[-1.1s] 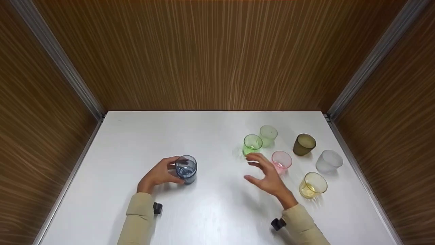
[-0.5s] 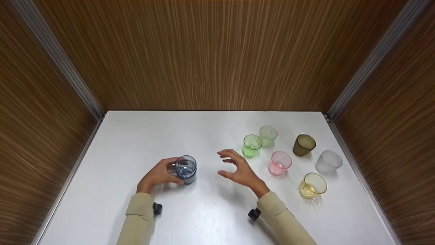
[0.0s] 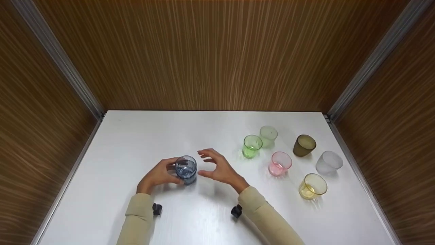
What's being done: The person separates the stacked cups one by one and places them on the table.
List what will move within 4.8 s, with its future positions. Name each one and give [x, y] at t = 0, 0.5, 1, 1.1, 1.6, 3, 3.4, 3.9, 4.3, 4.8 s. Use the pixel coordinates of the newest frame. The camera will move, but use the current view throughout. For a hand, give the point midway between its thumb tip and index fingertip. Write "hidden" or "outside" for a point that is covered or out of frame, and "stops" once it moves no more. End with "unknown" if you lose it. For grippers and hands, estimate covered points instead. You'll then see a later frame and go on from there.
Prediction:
clear blue cup: [186, 167] [186, 168] [186, 168] [186, 168] [187, 167] [199, 155] [210, 156] [223, 160] [231, 163] [242, 167]
right hand: [201, 161] [192, 164] [191, 164] [191, 164] [191, 165] [205, 152] [216, 153] [229, 158] [238, 161] [247, 165]

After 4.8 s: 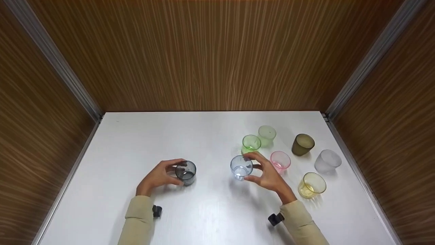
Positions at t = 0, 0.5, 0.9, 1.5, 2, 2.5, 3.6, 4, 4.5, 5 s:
clear blue cup: [241, 167] [253, 173] [260, 176] [269, 185] [276, 189] stops
dark gray transparent cup: [186, 173] [186, 173] [186, 173] [186, 173] [186, 173] [186, 173] [186, 173] [193, 172] [211, 172] [227, 173]
left hand: [188, 171] [189, 171] [188, 171] [188, 171] [188, 171] [188, 171] [188, 171] [195, 171] [213, 171] [228, 171]
right hand: [246, 165] [259, 171] [265, 174] [275, 182] [281, 185] [283, 188] [287, 188] [296, 185] [299, 177] [297, 170]

